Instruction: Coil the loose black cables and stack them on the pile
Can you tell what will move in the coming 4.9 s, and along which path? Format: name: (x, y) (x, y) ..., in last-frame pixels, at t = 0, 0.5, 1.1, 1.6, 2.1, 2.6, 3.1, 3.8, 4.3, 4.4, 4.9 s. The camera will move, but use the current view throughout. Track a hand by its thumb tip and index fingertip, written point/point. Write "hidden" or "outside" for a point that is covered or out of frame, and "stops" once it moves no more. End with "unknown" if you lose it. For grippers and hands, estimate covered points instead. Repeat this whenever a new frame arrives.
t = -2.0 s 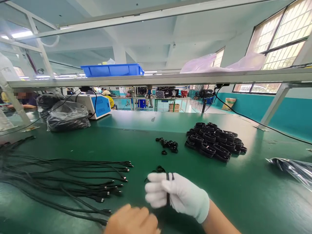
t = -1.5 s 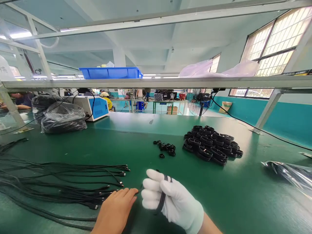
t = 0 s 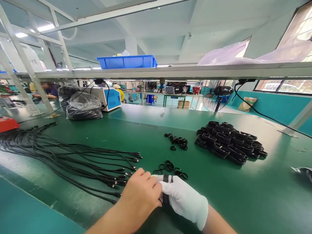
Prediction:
black cable: (166, 190) (167, 201) (169, 195) (175, 201) (178, 206) (164, 198) (164, 190) (161, 191) (160, 194) (161, 192) (170, 181)
left hand: (159, 195)/(155, 194) (161, 190)/(155, 190) (170, 186)/(166, 185) (168, 202)/(167, 201) (167, 197)/(180, 192) (157, 186)/(169, 190) (160, 182)/(168, 188) (156, 189)/(158, 184) (150, 187)/(161, 188) (153, 186)/(162, 179) (148, 172)/(153, 166)
right hand: (158, 185)/(154, 182) (162, 200)/(152, 211) (177, 201)/(164, 211) (173, 229)/(167, 220) (173, 211)/(160, 206) (178, 182)/(167, 178) (152, 203)/(144, 185) (152, 214)/(144, 204) (152, 219)/(147, 214) (152, 213)/(146, 206) (159, 185)/(159, 181)

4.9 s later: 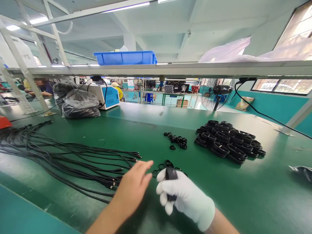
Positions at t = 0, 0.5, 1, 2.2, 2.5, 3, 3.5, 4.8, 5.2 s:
black cable: (171, 183) (180, 173) (172, 176) (165, 184) (167, 188) (172, 189) (162, 187) (156, 181) (159, 181)
small black band: (155, 172) (154, 171) (163, 184) (155, 184) (159, 186) (168, 190) hidden hidden hidden
left hand: (148, 173)/(153, 167) (151, 173)/(152, 177) (161, 179)/(161, 187) (153, 175)/(155, 183) (157, 208)/(163, 214) (164, 186)/(163, 182) (155, 180)/(170, 178) (160, 180)/(155, 183) (156, 177)/(155, 184)
right hand: (160, 188)/(160, 183) (168, 171)/(170, 165) (166, 182)/(170, 178) (161, 203)/(157, 185) (170, 206)/(162, 184) (172, 208)/(163, 182) (159, 198)/(155, 192) (151, 199)/(150, 177) (154, 196)/(152, 180)

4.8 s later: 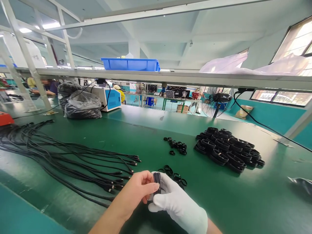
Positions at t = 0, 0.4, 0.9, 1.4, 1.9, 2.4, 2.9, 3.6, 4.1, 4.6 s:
black cable: (156, 185) (158, 186) (156, 191) (159, 184) (161, 193) (157, 186) (174, 166) (207, 154) (207, 157) hidden
small black band: hidden hidden hidden hidden (161, 191) (157, 185) hidden hidden hidden hidden
left hand: (160, 185)/(154, 187) (156, 181)/(155, 188) (148, 183)/(156, 182) (153, 184)/(154, 188) (150, 179)/(155, 170) (155, 182)/(156, 172) (146, 165)/(145, 164) (153, 178)/(153, 181) (149, 182)/(152, 185) (125, 174)/(127, 175)
right hand: (151, 203)/(150, 181) (154, 199)/(152, 184) (152, 218)/(146, 187) (157, 203)/(151, 185) (169, 192)/(146, 194) (160, 190)/(151, 187) (176, 168)/(170, 164) (209, 158)/(212, 152) (207, 168)/(202, 163) (179, 169)/(179, 163)

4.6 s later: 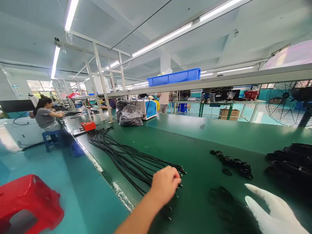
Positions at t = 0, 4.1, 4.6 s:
black cable: hidden (263, 232) (250, 209)
left hand: (177, 178)/(178, 181) (223, 192)/(222, 206) (223, 224)/outside
right hand: (247, 192)/(245, 184) outside/(230, 210) (256, 203)/(233, 191)

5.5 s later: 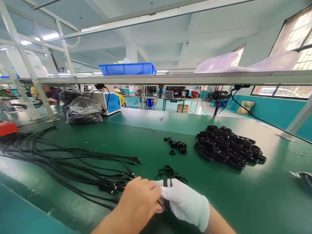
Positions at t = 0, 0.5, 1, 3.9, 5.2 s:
black cable: (166, 195) (164, 199) (166, 186) (160, 209) (160, 193)
left hand: (157, 200)/(156, 203) (150, 182)/(152, 192) (154, 198)/(155, 205) (154, 196)/(166, 198) (153, 190)/(156, 188)
right hand: (159, 191)/(153, 190) (164, 194)/(151, 186) (159, 179)/(156, 173) unknown

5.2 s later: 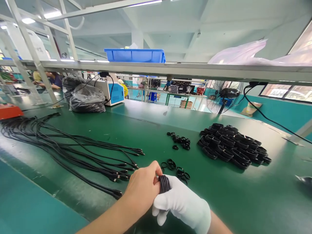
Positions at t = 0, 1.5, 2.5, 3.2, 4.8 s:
black cable: (164, 185) (161, 191) (167, 196) (188, 174) hidden
left hand: (157, 182)/(160, 180) (154, 179)/(164, 178) (152, 188)/(160, 179) (154, 164)/(158, 167) (166, 191)/(171, 173)
right hand: (155, 207)/(150, 201) (153, 209)/(150, 208) (158, 210)/(152, 198) (177, 171)/(175, 167) unknown

